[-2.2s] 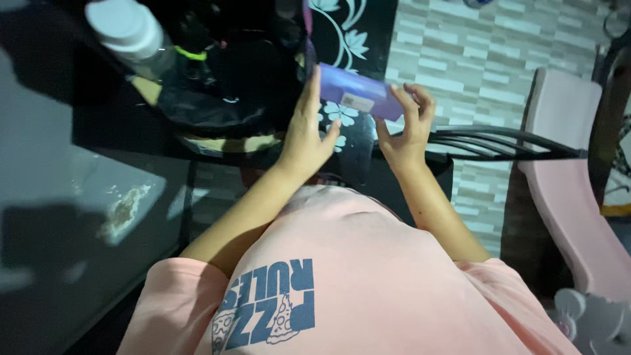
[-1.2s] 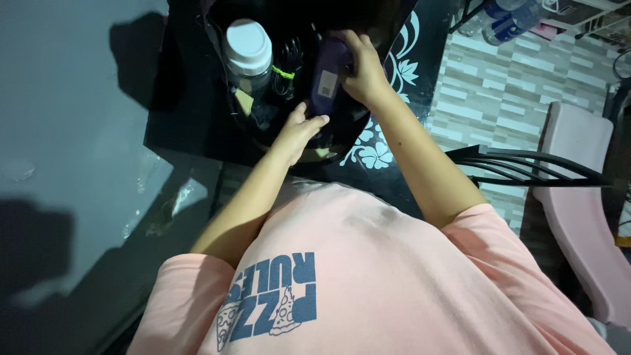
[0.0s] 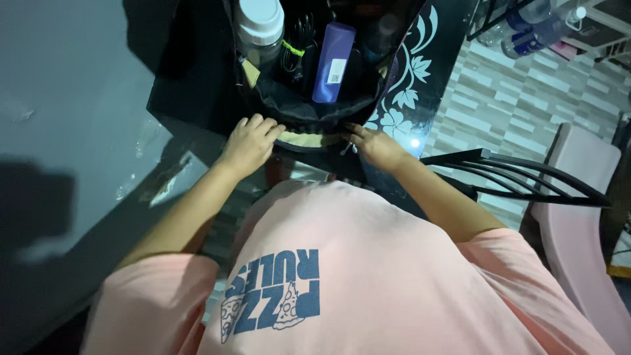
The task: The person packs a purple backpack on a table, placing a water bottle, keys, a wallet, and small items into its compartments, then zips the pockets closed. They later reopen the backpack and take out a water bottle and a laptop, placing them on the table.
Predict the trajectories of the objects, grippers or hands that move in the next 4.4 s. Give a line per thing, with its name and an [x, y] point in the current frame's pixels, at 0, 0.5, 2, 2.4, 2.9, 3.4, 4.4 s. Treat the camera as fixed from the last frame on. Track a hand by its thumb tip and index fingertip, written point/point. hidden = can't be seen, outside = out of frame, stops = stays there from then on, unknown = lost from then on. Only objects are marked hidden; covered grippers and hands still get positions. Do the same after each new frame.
purple galaxy-print backpack: [311, 74] [317, 75] [326, 28] [320, 23] [308, 24] [305, 28] [310, 6]
left hand: [272, 143]/[283, 127] [261, 147]/[263, 138] [263, 4]/outside [375, 57]/[395, 25] [380, 64]/[366, 58] [392, 45]/[377, 39] outside
right hand: [363, 149]/[348, 135] [358, 150]/[354, 142] [410, 58]/[412, 47] [409, 37]/[414, 33] [396, 49]/[396, 49] [389, 58]/[393, 52] outside

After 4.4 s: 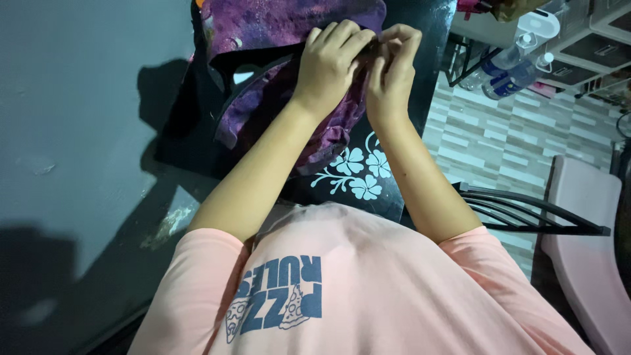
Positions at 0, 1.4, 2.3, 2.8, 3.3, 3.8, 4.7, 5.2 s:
purple galaxy-print backpack: [288, 74] [297, 67] [281, 66] [299, 64] [304, 70] [308, 73] [302, 69] [286, 76]
left hand: [360, 55]/[369, 34] [247, 20]/[232, 32] [224, 112]/[213, 99] [235, 108]/[212, 92] [219, 105]/[218, 100] [241, 111]/[237, 112] [220, 100]/[229, 101] [199, 79]/[210, 87]
right hand: [384, 49]/[390, 37] [366, 45]/[362, 24] [292, 79]/[271, 34] [243, 104]/[245, 92] [259, 92]/[264, 85] [255, 92]/[261, 83] [242, 83]/[250, 52] [270, 50]/[257, 27]

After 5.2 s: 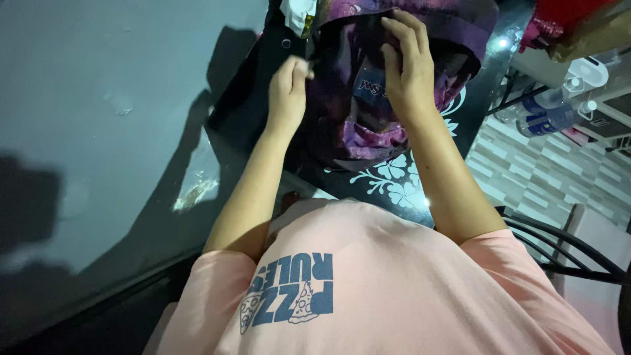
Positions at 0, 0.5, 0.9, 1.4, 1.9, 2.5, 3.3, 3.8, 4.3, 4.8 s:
purple galaxy-print backpack: [389, 74] [409, 64] [408, 65] [411, 66] [393, 72] [392, 78] [386, 91] [383, 94] [398, 78] [398, 72]
left hand: [301, 62]/[306, 72] [353, 16]/[333, 26] [341, 49]/[333, 16] [330, 38]/[322, 16] [323, 41]/[316, 21] [319, 49]/[307, 30] [364, 38]/[342, 7] [360, 44]/[343, 32] [394, 80]/[353, 53] [400, 86]/[343, 50]
right hand: [386, 47]/[386, 22] [342, 55]/[363, 24] [348, 34]/[356, 30] [354, 36]/[368, 37] [423, 41]/[437, 52] [475, 94]/[485, 87] [388, 171]/[389, 168] [404, 159]/[400, 154] [434, 101]/[427, 99] [431, 80]/[443, 68]

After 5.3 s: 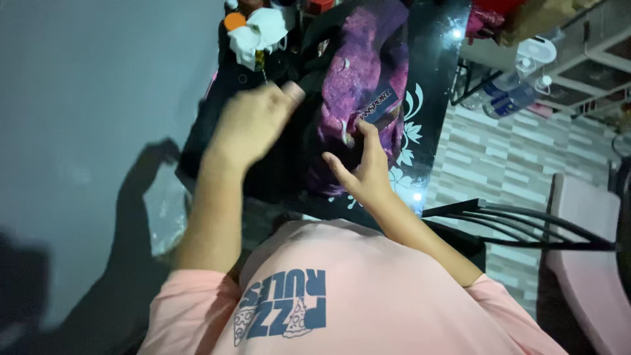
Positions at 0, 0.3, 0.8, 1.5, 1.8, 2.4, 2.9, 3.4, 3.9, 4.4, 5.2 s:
purple galaxy-print backpack: [353, 99] [351, 86] [344, 94] [342, 86] [334, 85] [311, 81] [303, 89] [308, 96] [309, 80] [307, 76] [302, 40]
left hand: [295, 97]/[282, 111] [304, 15]/[310, 4] [317, 23]/[333, 20] [331, 9]/[339, 9] [323, 7]/[331, 6] [263, 33]/[261, 20] [264, 111]/[240, 84] [287, 157]/[282, 145] [256, 114]/[261, 87] [245, 86]/[255, 66] outside
right hand: [326, 155]/[356, 120] [321, 147]/[360, 121] [307, 143]/[341, 118] [298, 126]/[328, 94] [306, 128]/[335, 96] [350, 119]/[357, 59] [368, 83]/[354, 29] [370, 91]/[354, 40] [384, 79]/[384, 12] [342, 126]/[345, 110] outside

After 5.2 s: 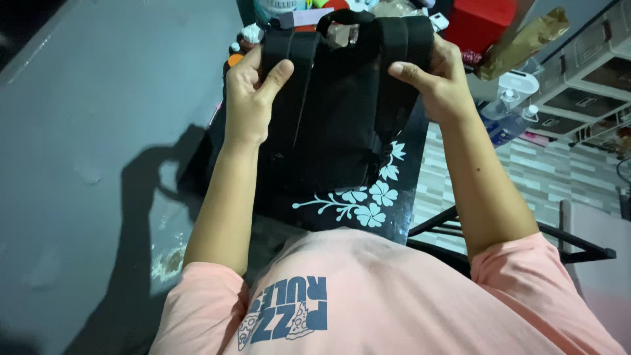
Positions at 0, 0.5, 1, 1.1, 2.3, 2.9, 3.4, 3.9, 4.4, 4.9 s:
purple galaxy-print backpack: [337, 106] [333, 60] [332, 43] [331, 41] [327, 89] [312, 109] [301, 119] [300, 123] [307, 120] [308, 125]
left hand: [290, 64]/[294, 52] outside outside outside [270, 32]/[277, 28] [254, 100]/[260, 95] [258, 151]/[262, 145] [267, 168]/[267, 159] [273, 171]/[244, 158] [340, 192]/[284, 165]
right hand: [393, 69]/[393, 46] [392, 2]/outside outside outside [372, 58]/[375, 43] [358, 116]/[360, 95] [326, 158]/[328, 145] [344, 131]/[349, 129] [368, 71]/[356, 64] [372, 82]/[361, 81]

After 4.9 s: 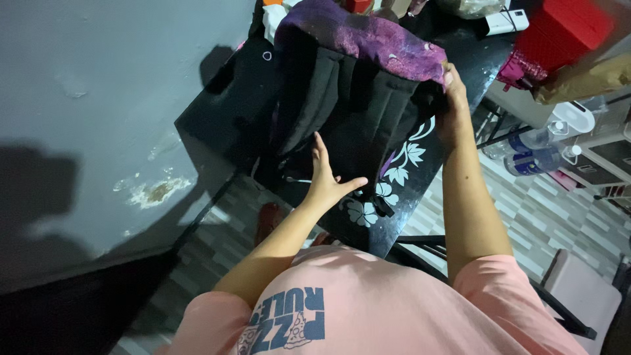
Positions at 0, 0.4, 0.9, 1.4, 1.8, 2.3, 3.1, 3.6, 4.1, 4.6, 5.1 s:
purple galaxy-print backpack: [355, 99] [357, 101] [381, 106] [373, 108] [371, 108] [373, 103] [344, 114] [332, 124] [334, 124] [342, 121] [369, 115]
left hand: [364, 182]/[313, 133] [366, 186]/[316, 133] [339, 165]/[324, 94] [310, 134]/[313, 81] [405, 177]/[416, 155] [381, 161]/[392, 156] [279, 139]/[295, 138] [269, 130]/[269, 121] [279, 113]/[265, 89] [282, 105]/[272, 86] [315, 75]/[312, 54]
right hand: [449, 75]/[434, 67] [448, 95]/[435, 83] [427, 148]/[427, 132] [379, 179]/[391, 150] [397, 179]/[389, 161] [446, 85]/[459, 51] [401, 124]/[402, 115] [390, 154]/[396, 141] [385, 118]/[396, 90] [394, 113]/[401, 93] [428, 113]/[433, 103]

